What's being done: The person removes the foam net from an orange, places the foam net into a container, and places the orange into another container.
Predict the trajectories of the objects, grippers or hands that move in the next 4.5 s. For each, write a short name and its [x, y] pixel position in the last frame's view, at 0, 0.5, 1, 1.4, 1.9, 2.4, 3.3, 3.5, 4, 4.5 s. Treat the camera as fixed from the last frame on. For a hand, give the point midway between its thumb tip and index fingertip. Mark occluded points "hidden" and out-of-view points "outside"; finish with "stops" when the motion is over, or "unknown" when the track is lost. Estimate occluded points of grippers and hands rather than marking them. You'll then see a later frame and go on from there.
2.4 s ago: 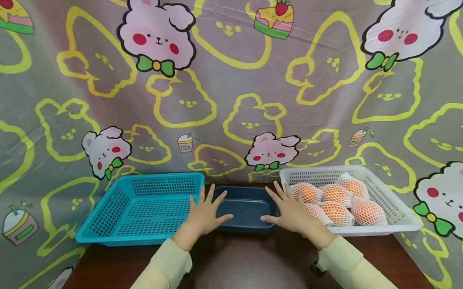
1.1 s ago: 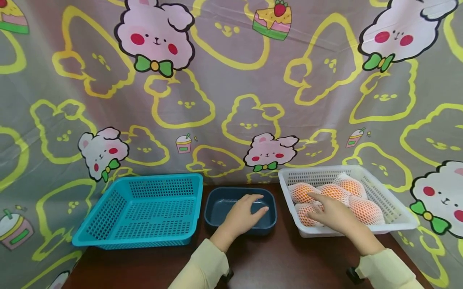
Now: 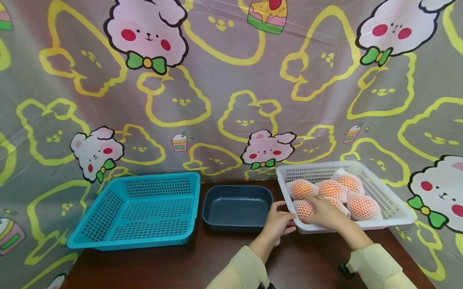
orange: [304, 210] [304, 210] [305, 210] [307, 210] [308, 209] [309, 207] [298, 211] [292, 217] [279, 235] [265, 249]
white foam net: [303, 210] [303, 209] [304, 210] [306, 210] [305, 209] [306, 207] [296, 213] [290, 219] [277, 236] [263, 251]
left hand: [291, 209] [291, 209] [291, 209] [291, 209] [291, 210] [289, 209] [270, 214] [264, 216] [253, 224] [255, 231]
right hand: [301, 207] [301, 208] [301, 207] [304, 205] [304, 201] [305, 198] [294, 205] [288, 209] [275, 228] [260, 240]

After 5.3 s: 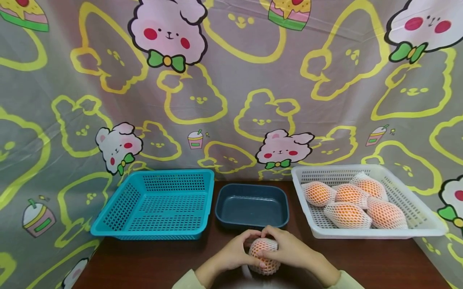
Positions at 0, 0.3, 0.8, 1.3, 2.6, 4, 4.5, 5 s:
orange: [264, 255] [262, 254] [260, 257] [259, 259] [254, 256] [254, 258] [255, 261] [255, 256]
white foam net: [264, 256] [263, 255] [260, 257] [260, 256] [255, 254] [256, 254] [257, 257] [257, 251]

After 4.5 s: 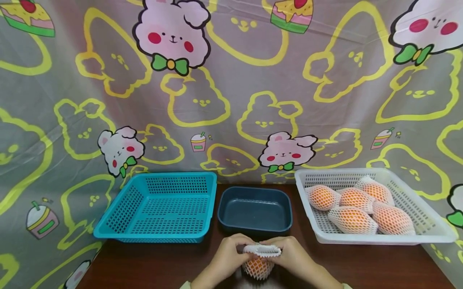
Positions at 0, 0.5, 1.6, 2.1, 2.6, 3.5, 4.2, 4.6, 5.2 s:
orange: [258, 266] [257, 261] [251, 262] stops
white foam net: [260, 262] [260, 255] [256, 252] [256, 242] [258, 226] [252, 200] [253, 212] [253, 217] [253, 218]
right hand: [260, 254] [260, 259] [258, 251] [258, 243] [258, 226] [259, 203] [261, 216] [256, 219] [259, 221]

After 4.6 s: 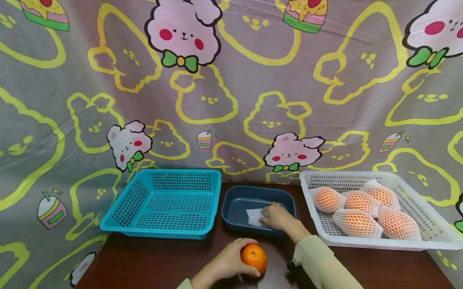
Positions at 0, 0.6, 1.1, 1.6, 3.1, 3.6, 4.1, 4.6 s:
orange: [253, 258] [253, 258] [252, 247] [230, 229] [152, 215] [149, 219] stops
white foam net: [257, 216] [257, 217] [258, 218] [271, 220] stops
left hand: [258, 258] [259, 257] [255, 242] [231, 222] [152, 209] [146, 215] [147, 213] [148, 210]
right hand: [260, 218] [262, 220] [259, 214] [237, 217] [212, 214] stops

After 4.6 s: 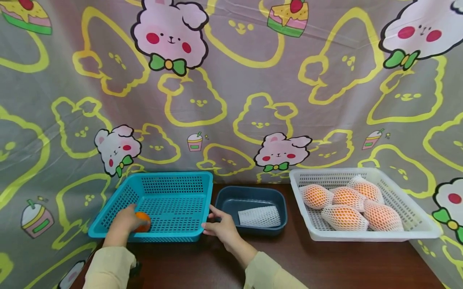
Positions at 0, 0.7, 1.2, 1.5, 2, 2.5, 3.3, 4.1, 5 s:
white foam net: [345, 218] [345, 218] [345, 218] [345, 218] [345, 218] [345, 218] [345, 218] [338, 213] [337, 211]
left hand: [140, 214] [154, 197] [178, 191] [194, 193] [224, 201] [259, 214] [298, 215] [307, 215] [307, 217]
right hand: [205, 215] [212, 213] [236, 206] [250, 206] [277, 207] [309, 203] [336, 207] [338, 215] [339, 215]

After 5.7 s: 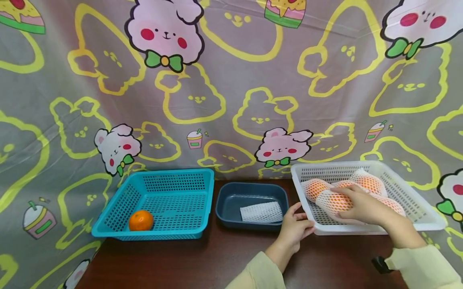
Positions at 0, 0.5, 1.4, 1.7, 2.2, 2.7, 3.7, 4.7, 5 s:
orange: [339, 204] [329, 200] [295, 218] [285, 224] [273, 233] [264, 247] [266, 250] [262, 254] [261, 255]
white foam net: [336, 204] [326, 201] [292, 219] [282, 225] [271, 232] [263, 246] [266, 248] [261, 250] [261, 249]
left hand: [309, 213] [308, 213] [285, 228] [276, 232] [263, 228] [261, 240] [264, 243] [258, 243] [259, 242]
right hand: [333, 204] [323, 198] [291, 215] [280, 222] [269, 230] [264, 242] stops

